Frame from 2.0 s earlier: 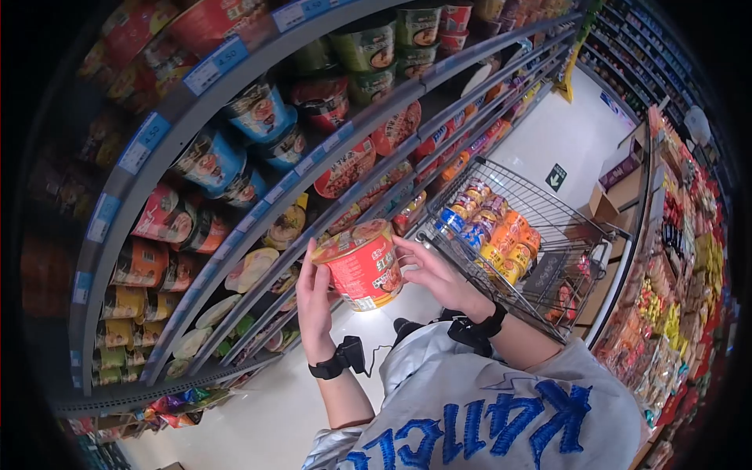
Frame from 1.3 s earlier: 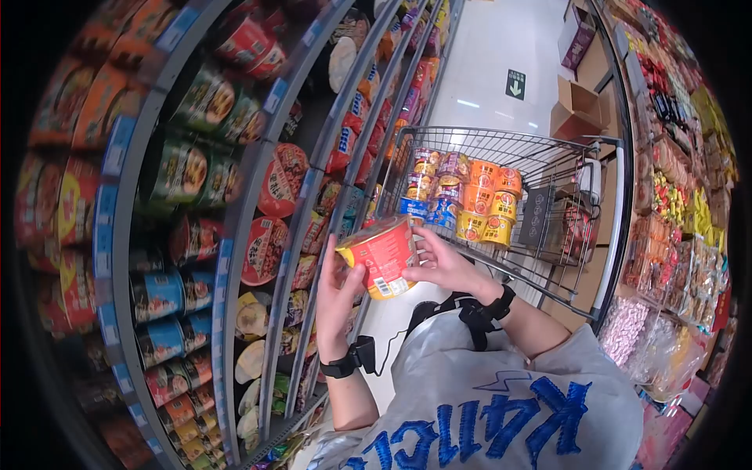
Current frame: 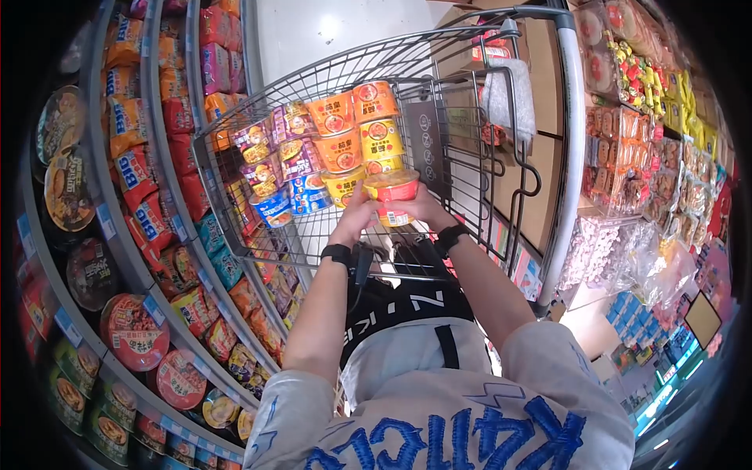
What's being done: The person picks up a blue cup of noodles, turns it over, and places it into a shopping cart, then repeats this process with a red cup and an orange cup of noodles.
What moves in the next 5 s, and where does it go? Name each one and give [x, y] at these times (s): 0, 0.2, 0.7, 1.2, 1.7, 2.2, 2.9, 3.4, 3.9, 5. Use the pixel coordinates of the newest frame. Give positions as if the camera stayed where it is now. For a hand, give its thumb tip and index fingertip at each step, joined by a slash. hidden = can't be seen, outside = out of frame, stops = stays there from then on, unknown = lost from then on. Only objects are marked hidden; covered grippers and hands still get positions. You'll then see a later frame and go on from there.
red and yellow noodle cup: [394, 195] [397, 195] [395, 191] [395, 190] [398, 202] [396, 190] [391, 197] [386, 193] [385, 180] [393, 177]
left hand: [383, 204]/[360, 182] [389, 204]/[369, 180] [385, 199]/[361, 176] [380, 203]/[365, 184] [380, 212]/[375, 194] [383, 207]/[371, 188] [363, 197]/[369, 202] [369, 202]/[373, 191] [373, 208]/[377, 196] [375, 181]/[364, 165]
right hand: [388, 205]/[387, 184] [394, 199]/[394, 188] [391, 195]/[407, 188] [393, 200]/[407, 187] [394, 216]/[402, 204] [395, 203]/[412, 191] [380, 205]/[412, 178] [397, 217]/[377, 180] [400, 203]/[389, 161] [395, 181]/[405, 182]

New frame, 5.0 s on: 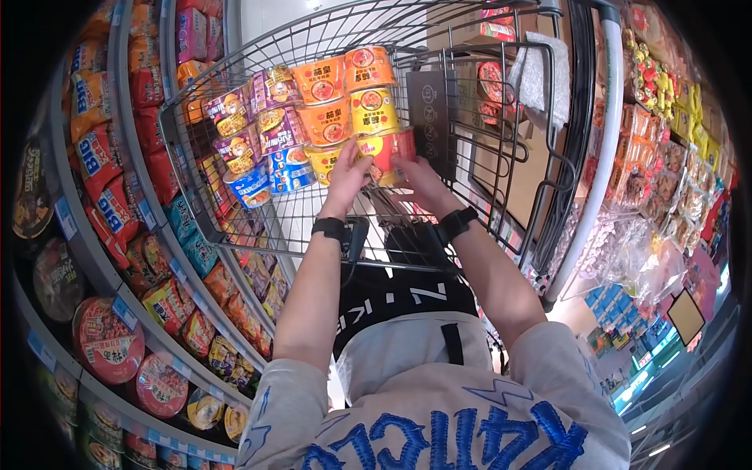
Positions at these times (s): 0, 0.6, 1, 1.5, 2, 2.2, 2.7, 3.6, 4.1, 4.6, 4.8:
left hand: [370, 157]/[356, 139] [367, 160]/[350, 141] [344, 186]/[341, 175] [257, 309]/[252, 289] [266, 408]/[259, 394] [263, 440]/[253, 429] outside outside unknown
right hand: [394, 158]/[402, 159] [393, 169]/[404, 164] [373, 198]/[382, 171] [305, 307]/[308, 254] [274, 413]/[259, 380] [269, 451]/[248, 423] outside unknown

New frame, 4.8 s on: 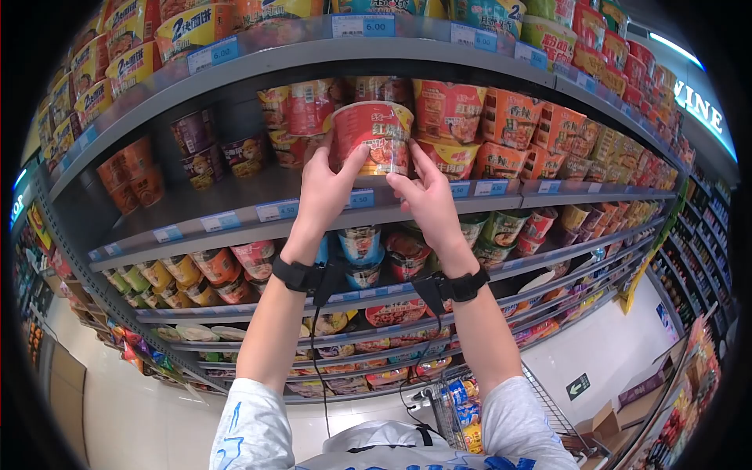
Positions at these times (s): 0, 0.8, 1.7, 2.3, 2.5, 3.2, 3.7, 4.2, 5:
red and yellow noodle cup: [371, 139] [379, 197] [389, 316] [380, 318] stops
left hand: [363, 148]/[339, 132] [379, 238]/[325, 180] [378, 334]/[363, 302] [347, 321]/[347, 305] [346, 319]/[350, 307] [356, 326]/[361, 306] [347, 320]/[343, 304] [365, 327]/[354, 308] [353, 321]/[348, 308]
right hand: [392, 175]/[412, 143] [405, 260]/[431, 201] [423, 323]/[410, 302] [410, 329]/[414, 298] [410, 334]/[420, 298] [415, 326]/[400, 313] [414, 324]/[415, 300] [402, 328]/[398, 309] [418, 314]/[410, 301]

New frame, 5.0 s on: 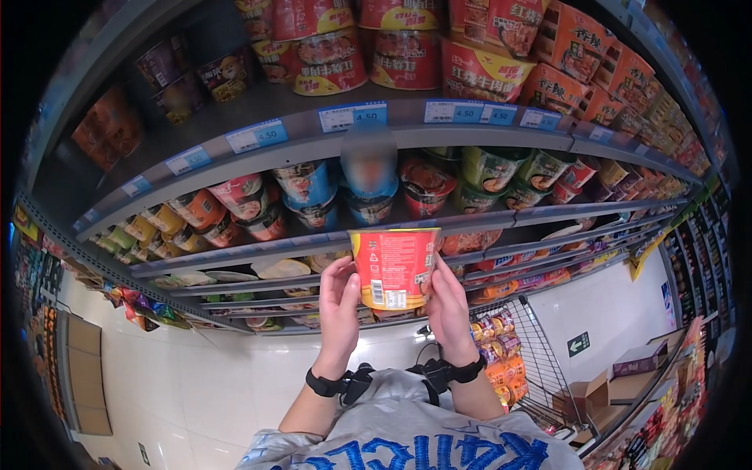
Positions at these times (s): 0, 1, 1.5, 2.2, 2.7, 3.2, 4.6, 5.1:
red and yellow noodle cup: [394, 269] [391, 271] [395, 274] [398, 288] [397, 285] [406, 280] [402, 271] [392, 276]
left hand: [355, 277]/[349, 257] [357, 279]/[352, 257] [349, 279]/[355, 261] [354, 284]/[372, 270] [346, 281]/[353, 267] [362, 281]/[366, 266] [356, 284]/[353, 261] [343, 270]/[347, 246]
right hand: [437, 272]/[428, 250] [428, 276]/[424, 248] [438, 278]/[437, 253] [439, 291]/[437, 260] [436, 289]/[438, 261] [449, 288]/[448, 262] [432, 308]/[437, 256] [443, 303]/[438, 265]

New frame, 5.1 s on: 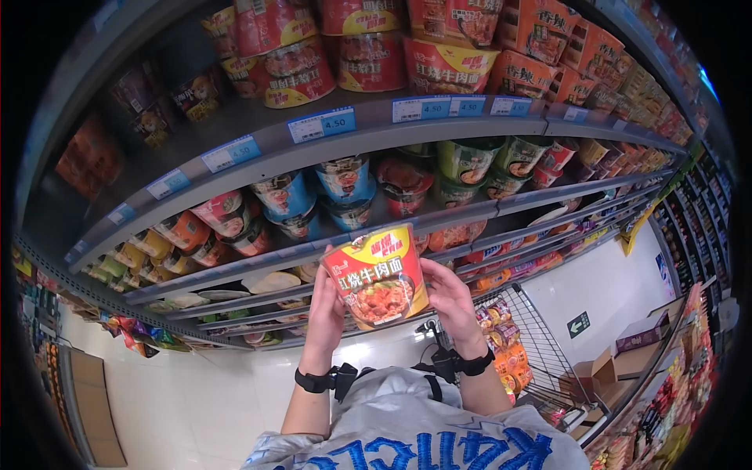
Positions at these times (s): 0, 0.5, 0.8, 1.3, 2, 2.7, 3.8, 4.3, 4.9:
red and yellow noodle cup: [377, 277] [347, 277] [350, 290] [414, 307] [539, 358] [535, 379] [512, 378] stops
left hand: [328, 277]/[331, 252] [311, 280]/[342, 305] [323, 291]/[347, 314] [383, 289]/[393, 282] [517, 345]/[508, 334] [521, 362]/[499, 369] [485, 375]/[483, 382] stops
right hand: [431, 300]/[421, 263] [383, 295]/[387, 261] [376, 308]/[383, 281] [427, 353]/[440, 329] [536, 373]/[527, 368] [523, 380]/[532, 376] [501, 378]/[508, 373] [504, 379]/[508, 375] [501, 382]/[502, 378]

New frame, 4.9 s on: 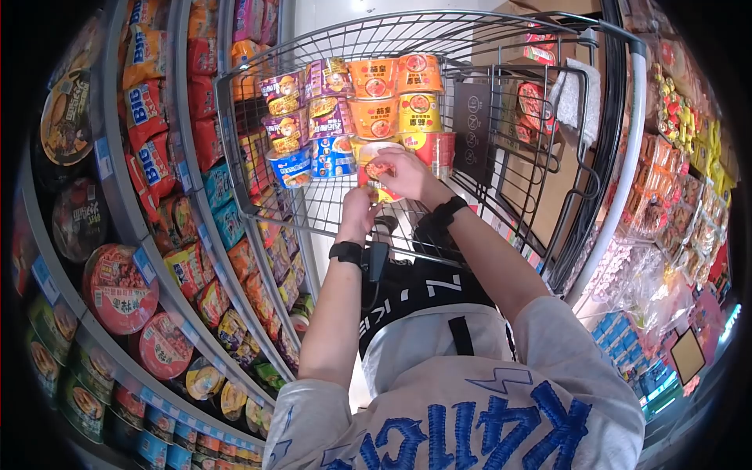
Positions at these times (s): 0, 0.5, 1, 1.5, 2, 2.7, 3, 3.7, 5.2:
red and yellow noodle cup: [380, 173] [380, 176] [380, 175] [377, 175] [375, 175] [375, 164] [369, 167] [314, 281] hidden
left hand: [369, 186]/[372, 185] [371, 192]/[374, 189] [367, 184]/[369, 183] [368, 183]/[372, 180] [367, 186]/[372, 183] [366, 177]/[367, 174] [356, 185]/[342, 182] [262, 318]/[263, 299] unknown
right hand: [382, 175]/[377, 164] [381, 179]/[377, 168] [379, 174]/[375, 166] [376, 176]/[373, 164] [373, 177]/[370, 166] [376, 165]/[373, 154] [375, 185]/[370, 171] [297, 335]/[282, 328] unknown

